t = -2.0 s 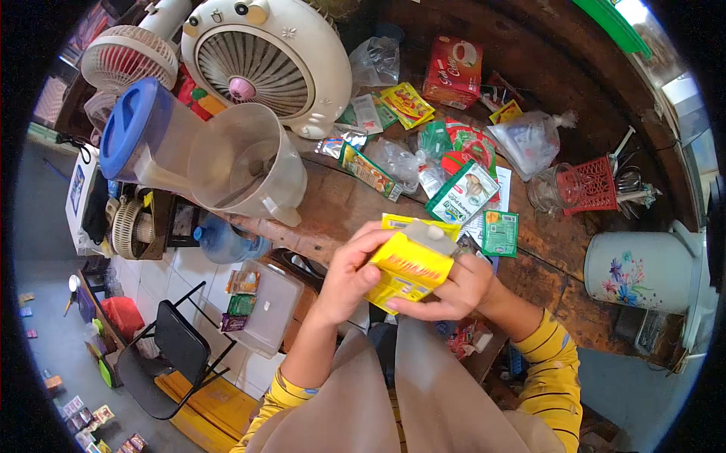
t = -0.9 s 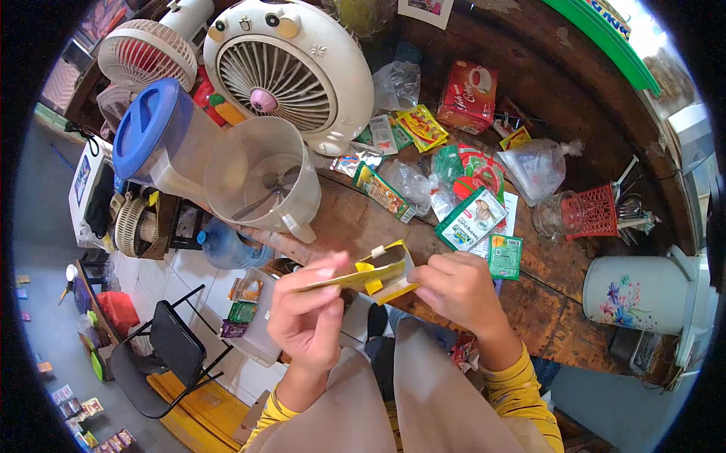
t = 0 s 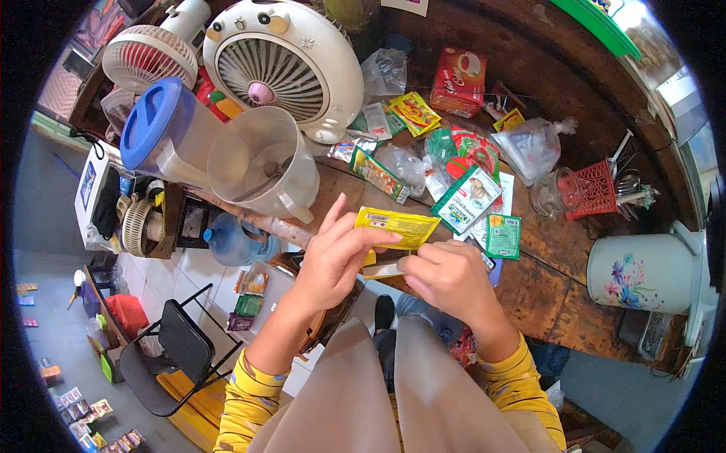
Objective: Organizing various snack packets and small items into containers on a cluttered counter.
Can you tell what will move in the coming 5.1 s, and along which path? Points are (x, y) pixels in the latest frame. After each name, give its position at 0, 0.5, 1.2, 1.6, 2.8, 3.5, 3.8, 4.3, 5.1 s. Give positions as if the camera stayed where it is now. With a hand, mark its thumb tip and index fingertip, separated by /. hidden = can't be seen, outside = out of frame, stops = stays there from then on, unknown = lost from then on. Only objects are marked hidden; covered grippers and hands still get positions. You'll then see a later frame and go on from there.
small yellow carton: (383, 267) (380, 267) (383, 249) (389, 240) (388, 232) (386, 242) (399, 249) (381, 241) (289, 325)
yellow sachet: (397, 228) (406, 231) (380, 218) (377, 228) (378, 244) (376, 246) (376, 247) (375, 249) hidden
left hand: (366, 246)/(392, 237) (368, 244)/(396, 242) (346, 243)/(368, 228) (353, 243)/(356, 235) (366, 254)/(374, 232) (369, 255)/(382, 216) (376, 252)/(342, 218) (352, 240)/(340, 238) (268, 335)/(267, 337)
right hand: (412, 278)/(410, 271) (407, 278)/(405, 271) (405, 264)/(403, 235) (408, 263)/(410, 233) (385, 242)/(409, 227) (395, 242)/(389, 234) (393, 244)/(417, 212) (406, 256)/(402, 235) (291, 323)/(287, 309)

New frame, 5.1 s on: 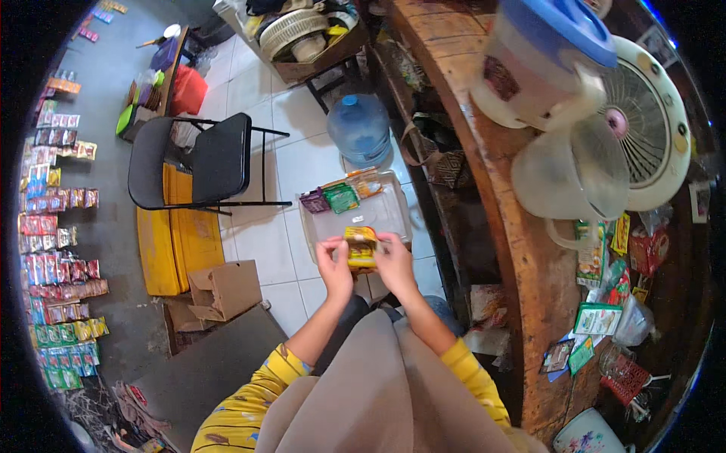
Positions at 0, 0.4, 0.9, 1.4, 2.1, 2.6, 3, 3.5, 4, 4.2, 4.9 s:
small yellow carton: (361, 248) (324, 219) (322, 215) hidden hidden (317, 222) stops
yellow sachet: (622, 232) (622, 232) (622, 232) (622, 232) (626, 232) (590, 310) (307, 208) (319, 211) (320, 218) stops
yellow sachet: (645, 298) (645, 298) (645, 298) (645, 298) (645, 279) (640, 303) (395, 261) (327, 226) (324, 233) stops
left hand: (345, 244)/(340, 244) (314, 222)/(309, 215) (324, 224)/(323, 210) (610, 278)/(619, 274) (619, 225)/(625, 215) (573, 309)/(591, 298) (295, 214)/(302, 206) (313, 215)/(317, 210) (313, 220)/(320, 214) (320, 220)/(325, 214) (313, 221)/(319, 214)
right hand: (373, 253)/(379, 237) (334, 222)/(339, 215) (402, 266)/(413, 246) (641, 302)/(641, 296) (648, 273)/(652, 271) (634, 324)/(636, 325) (403, 268)/(408, 259) (344, 236)/(341, 227) (336, 240)/(336, 235) (331, 241)/(331, 237) (334, 246)/(332, 235)

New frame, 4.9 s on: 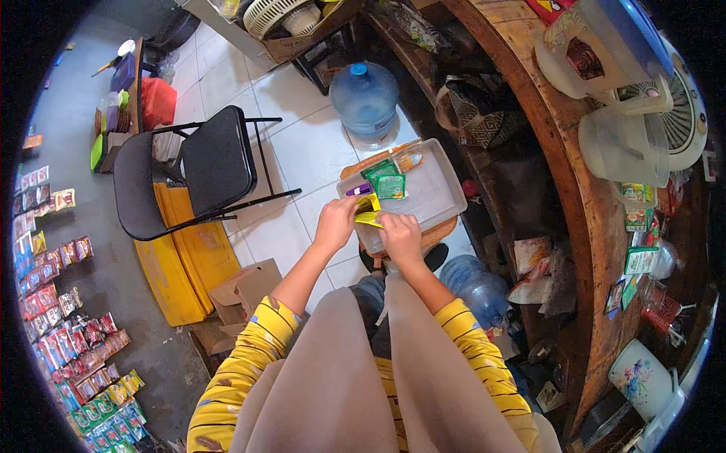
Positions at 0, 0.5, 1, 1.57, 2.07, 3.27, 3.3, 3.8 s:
yellow sachet: (369, 219) (374, 215) (368, 201) hidden hidden hidden hidden hidden
left hand: (356, 208)/(360, 199) (354, 206)/(359, 197) (357, 208)/(358, 204) (357, 218)/(361, 209) (358, 224)/(359, 207) (642, 233)/(647, 228) (645, 224)/(648, 218) (631, 208)/(629, 176)
right hand: (382, 229)/(380, 218) (381, 224)/(381, 220) (368, 218)/(368, 215) (373, 215)/(371, 210) (373, 220)/(369, 211) (654, 257)/(654, 251) (654, 253)/(653, 248) (648, 238)/(648, 230)

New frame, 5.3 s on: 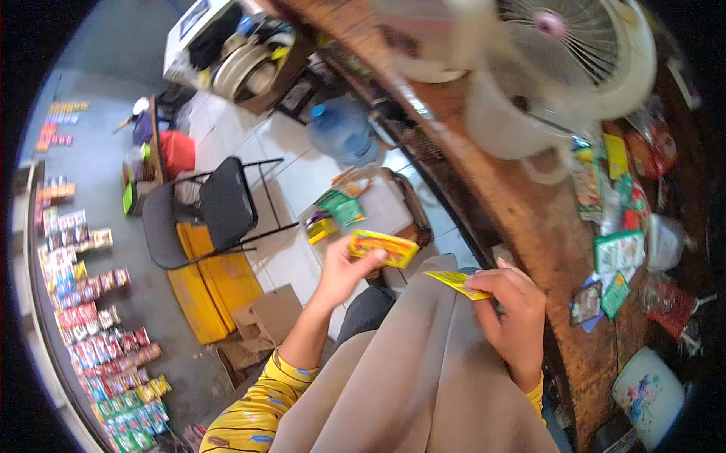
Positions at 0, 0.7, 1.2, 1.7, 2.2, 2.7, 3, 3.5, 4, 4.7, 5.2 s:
yellow sachet: (382, 248) (323, 229) (326, 230) hidden hidden hidden hidden hidden hidden hidden hidden
yellow sachet: (458, 283) (321, 236) (317, 241) hidden hidden hidden hidden hidden hidden hidden hidden
yellow sachet: (616, 155) (616, 155) (616, 155) (616, 155) (616, 155) (616, 155) (616, 155) (607, 153) (566, 216) (337, 213) (309, 225)
small green sachet: hidden hidden hidden hidden hidden hidden hidden hidden hidden (618, 244) (369, 212)
left hand: (380, 252)/(384, 246) (316, 234)/(315, 229) (316, 238)/(318, 231) (317, 241)/(319, 235) (316, 238)/(314, 218) (584, 246)/(608, 243) (589, 166)/(603, 144) (585, 148)/(589, 129) (543, 219)/(539, 208) (339, 220)/(331, 212) (309, 230)/(305, 221)
right hand: (480, 291)/(475, 280) (337, 236)/(335, 233) (331, 244)/(329, 241) (333, 243)/(332, 239) (375, 251)/(377, 232) (612, 268)/(625, 252) (633, 238)/(639, 226) (638, 226)/(639, 205) (572, 136)/(585, 138) (631, 255)/(632, 242) (368, 224)/(371, 217)

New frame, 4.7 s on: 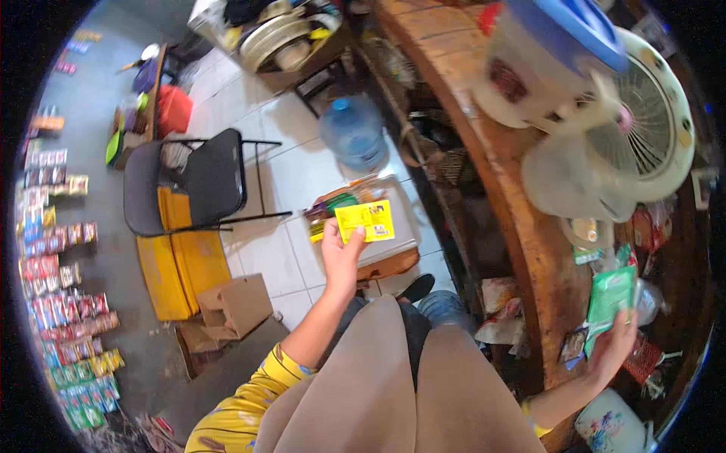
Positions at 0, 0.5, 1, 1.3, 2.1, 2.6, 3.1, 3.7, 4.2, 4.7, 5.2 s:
yellow sachet: (364, 221) (317, 223) (322, 224) (323, 227) (321, 224) (326, 227) (331, 226) hidden hidden hidden hidden
small green sachet: (611, 297) (372, 222) (370, 233) (371, 231) (326, 268) (330, 273) (328, 273) (362, 220) (344, 211) stops
left hand: (360, 227)/(352, 217) (312, 228)/(309, 217) (317, 230)/(316, 223) (319, 232)/(316, 224) (313, 229)/(315, 223) (318, 232)/(319, 227) (324, 236)/(325, 229) (334, 218)/(337, 206) (329, 218)/(332, 205) (324, 218)/(328, 203) (465, 318)/(481, 322)
right hand: (622, 307)/(623, 296) (374, 235)/(378, 228) (371, 242)/(377, 235) (370, 242)/(377, 234) (335, 251)/(336, 250) (343, 260)/(345, 259) (341, 262)/(342, 262) (370, 233)/(376, 226) (359, 224)/(367, 213) (347, 226)/(361, 209) (472, 324)/(483, 306)

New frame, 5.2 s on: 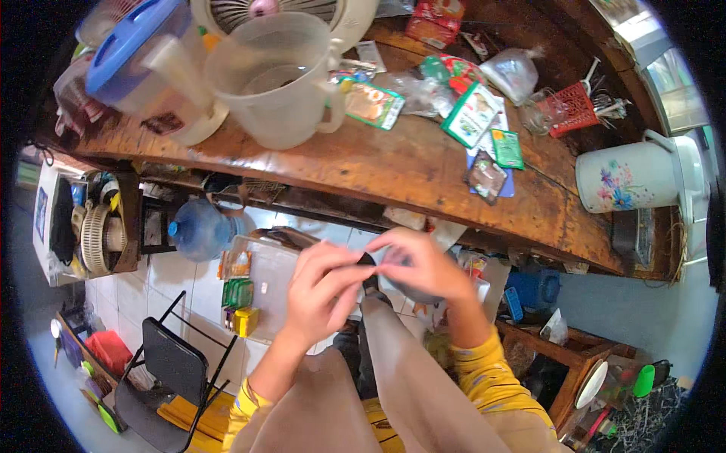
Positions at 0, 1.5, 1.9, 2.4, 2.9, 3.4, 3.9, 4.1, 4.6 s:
small green sachet: (507, 148) (297, 273) (265, 286) (243, 287) stops
green, orange and white seasoning packet: (370, 104) (255, 317) (250, 324) (285, 312) (290, 317) hidden hidden hidden hidden
green and white garlic powder packet: (471, 114) (471, 114) (471, 114) (471, 114) (471, 114) (471, 114) (471, 114) (471, 114) (498, 116)
left hand: (354, 280)/(363, 271) (237, 308)/(250, 298) (259, 331)/(244, 316) (289, 317)/(284, 310) (293, 323)/(289, 321) (295, 320)/(288, 310) (376, 225)/(382, 197) (400, 130)/(403, 102) (362, 103)/(361, 73)
right hand: (379, 272)/(373, 249) (300, 273)/(295, 260) (270, 282)/(263, 285) (253, 286)/(253, 287) (251, 288)/(249, 288) (254, 282)/(242, 277) (459, 181)/(461, 171) (491, 147)/(507, 130) (479, 124)/(494, 115)

